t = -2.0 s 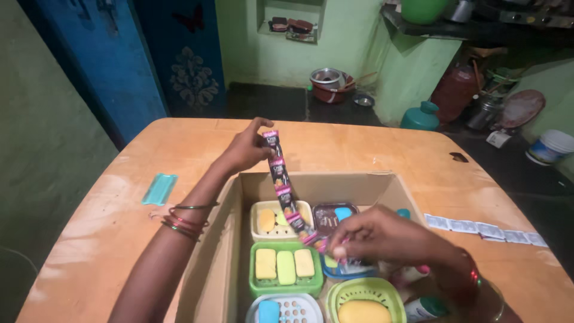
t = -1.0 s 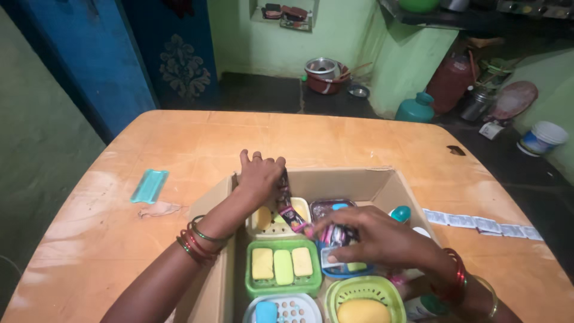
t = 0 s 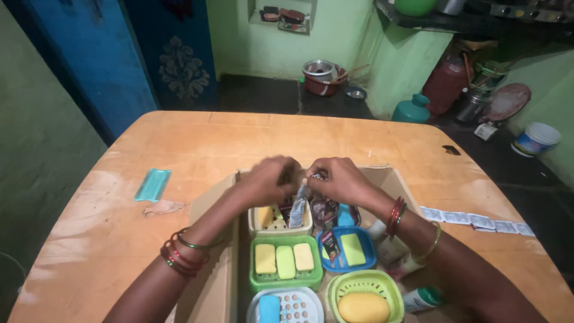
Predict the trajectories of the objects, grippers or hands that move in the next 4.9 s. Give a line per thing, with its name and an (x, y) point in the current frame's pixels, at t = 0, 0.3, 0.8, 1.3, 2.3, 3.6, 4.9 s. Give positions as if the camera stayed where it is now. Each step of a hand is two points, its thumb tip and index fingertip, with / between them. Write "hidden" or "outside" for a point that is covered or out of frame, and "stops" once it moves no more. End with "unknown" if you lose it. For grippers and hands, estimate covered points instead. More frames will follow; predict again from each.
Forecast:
long black and pink shampoo sachet strip: (300, 199) (298, 199) (298, 187) (303, 177) (305, 164) (317, 164) (303, 171)
left hand: (292, 188)/(296, 173) (302, 187)/(305, 178) (296, 173)/(297, 168) (300, 167)/(299, 165) (284, 253)/(285, 249) (286, 245)/(303, 229) (300, 156)/(300, 144)
right hand: (307, 182)/(311, 177) (307, 190)/(312, 169) (329, 192)/(327, 173) (336, 150)/(337, 148) (319, 119)/(321, 116) (331, 127)/(333, 124) (328, 182)/(331, 164)

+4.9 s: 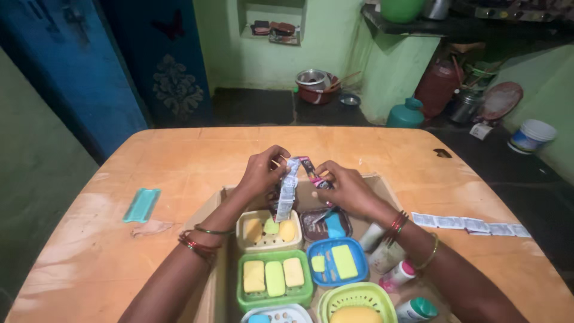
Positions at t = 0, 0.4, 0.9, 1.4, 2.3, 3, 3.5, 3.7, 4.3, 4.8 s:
long black and pink shampoo sachet strip: (290, 184) (290, 191) (300, 183) (323, 187) (309, 181) (306, 195) (307, 187) (305, 190) (312, 195) (307, 201)
left hand: (287, 169)/(286, 156) (301, 175)/(303, 158) (292, 157)/(297, 159) (312, 181)/(322, 156) (314, 189)/(313, 181) (307, 177)/(315, 166) (307, 175)/(303, 153) (306, 173)/(308, 160) (314, 185)/(319, 183) (298, 165)/(316, 174)
right hand: (314, 194)/(317, 175) (316, 184)/(317, 168) (315, 197)/(313, 166) (331, 170)/(327, 156) (328, 175)/(328, 169) (328, 187)/(324, 171) (317, 183)/(313, 169) (319, 179)/(313, 169) (337, 169)/(335, 155) (329, 188)/(317, 170)

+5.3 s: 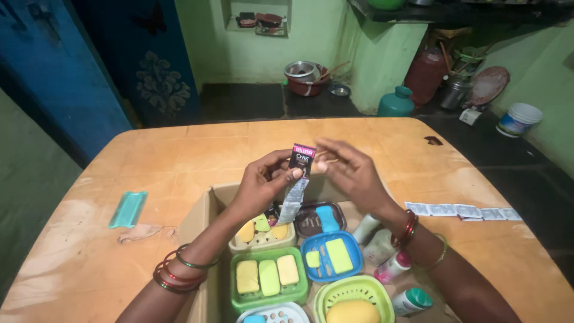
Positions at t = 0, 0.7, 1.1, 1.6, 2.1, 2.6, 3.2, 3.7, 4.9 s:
long black and pink shampoo sachet strip: (297, 184) (306, 174) (307, 150) (301, 186) (300, 190) stops
left hand: (298, 173)/(300, 153) (303, 207)/(304, 187) (278, 170)/(279, 163) (295, 184)/(295, 177) (298, 185)/(295, 184) (294, 185)/(296, 189) (298, 186)/(294, 185) (297, 192)/(300, 195) (300, 197)/(298, 198)
right hand: (320, 167)/(315, 140) (326, 162)/(323, 147) (355, 145)/(361, 116) (307, 188)/(303, 174) (307, 188)/(306, 181) (308, 192)/(306, 183) (309, 190)/(308, 182) (309, 192)/(307, 185) (308, 196)/(309, 188)

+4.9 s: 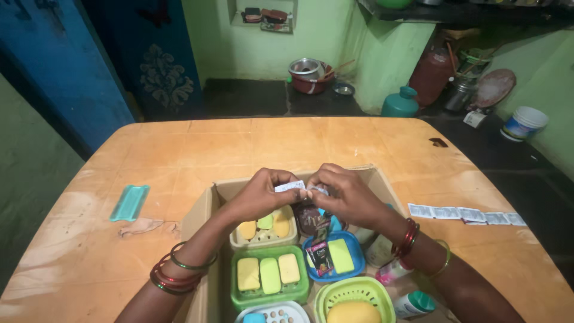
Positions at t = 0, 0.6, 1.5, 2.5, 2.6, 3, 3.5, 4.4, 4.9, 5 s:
long black and pink shampoo sachet strip: (307, 189) (307, 185) (308, 187) (330, 234) (326, 233) (324, 234) (311, 229) (321, 241) (329, 238) (330, 238)
short black and pink shampoo sachet strip: hidden hidden hidden (283, 171) (283, 153) (253, 204) (265, 176) (262, 211) stops
left hand: (304, 196)/(302, 197) (295, 187)/(302, 185) (301, 194)/(307, 196) (289, 133)/(292, 125) (281, 116)/(284, 107) (259, 183)/(263, 173) (256, 197)/(261, 181) (256, 222)/(269, 202) (256, 181)/(262, 170) (260, 176)/(263, 172)
right hand: (312, 196)/(314, 187) (313, 192)/(310, 183) (313, 194)/(312, 187) (316, 182)/(310, 181) (316, 182)/(309, 181) (308, 188)/(303, 187) (284, 175)/(273, 165) (306, 195)/(297, 188) (309, 190)/(301, 183) (307, 189)/(299, 182)

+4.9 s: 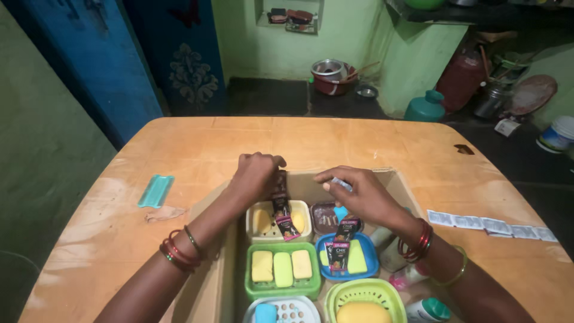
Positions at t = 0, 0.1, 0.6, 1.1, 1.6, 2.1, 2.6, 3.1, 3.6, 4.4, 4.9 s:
long black and pink shampoo sachet strip: (344, 235) (345, 235) (344, 234) (345, 234) (345, 233) (347, 233) (348, 234) (347, 235) (346, 234) (347, 234) (351, 219)
short black and pink shampoo sachet strip: (283, 206) (285, 205) (288, 205) (285, 205) (287, 203) (288, 204) (293, 200) (275, 192) stops
left hand: (276, 176)/(282, 166) (279, 171)/(283, 168) (289, 166)/(289, 163) (285, 185)/(292, 160) (282, 186)/(292, 149) (290, 191)/(293, 180) (296, 198)/(298, 190) (273, 171)/(278, 163) (269, 182)/(276, 166) (282, 152)/(279, 130) (339, 234)/(341, 215)
right hand: (328, 187)/(319, 180) (325, 185)/(317, 178) (328, 188)/(321, 183) (327, 186)/(318, 180) (328, 181)/(319, 176) (330, 174)/(318, 173) (329, 179)/(318, 179) (329, 180)/(319, 180) (328, 182)/(319, 181) (338, 173)/(323, 170) (368, 147)/(350, 137)

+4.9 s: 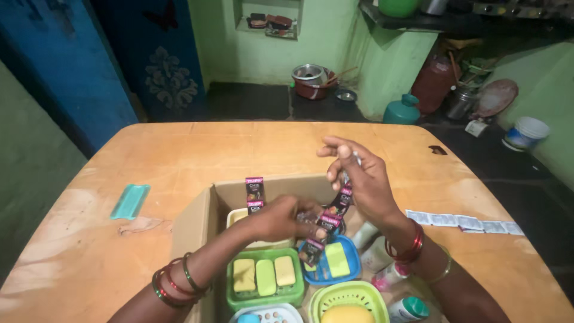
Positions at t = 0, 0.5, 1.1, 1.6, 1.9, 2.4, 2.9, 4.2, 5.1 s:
long black and pink shampoo sachet strip: (329, 221) (308, 164) (303, 189) (308, 186) (292, 206) (296, 186) (298, 185) (277, 183) (277, 188)
left hand: (319, 237)/(321, 218) (294, 172)/(298, 174) (299, 188)/(304, 186) (298, 192)/(303, 172) (297, 188)/(302, 169) (293, 182)/(291, 153) (293, 193)/(297, 182) (270, 194)/(277, 162) (272, 191)/(273, 172)
right hand: (343, 149)/(326, 140) (362, 136)/(375, 109) (312, 186)/(300, 168) (321, 172)/(316, 165) (314, 180)/(307, 167) (304, 183)/(297, 173) (308, 176)/(304, 160) (279, 156)/(283, 137) (284, 215)/(274, 206)

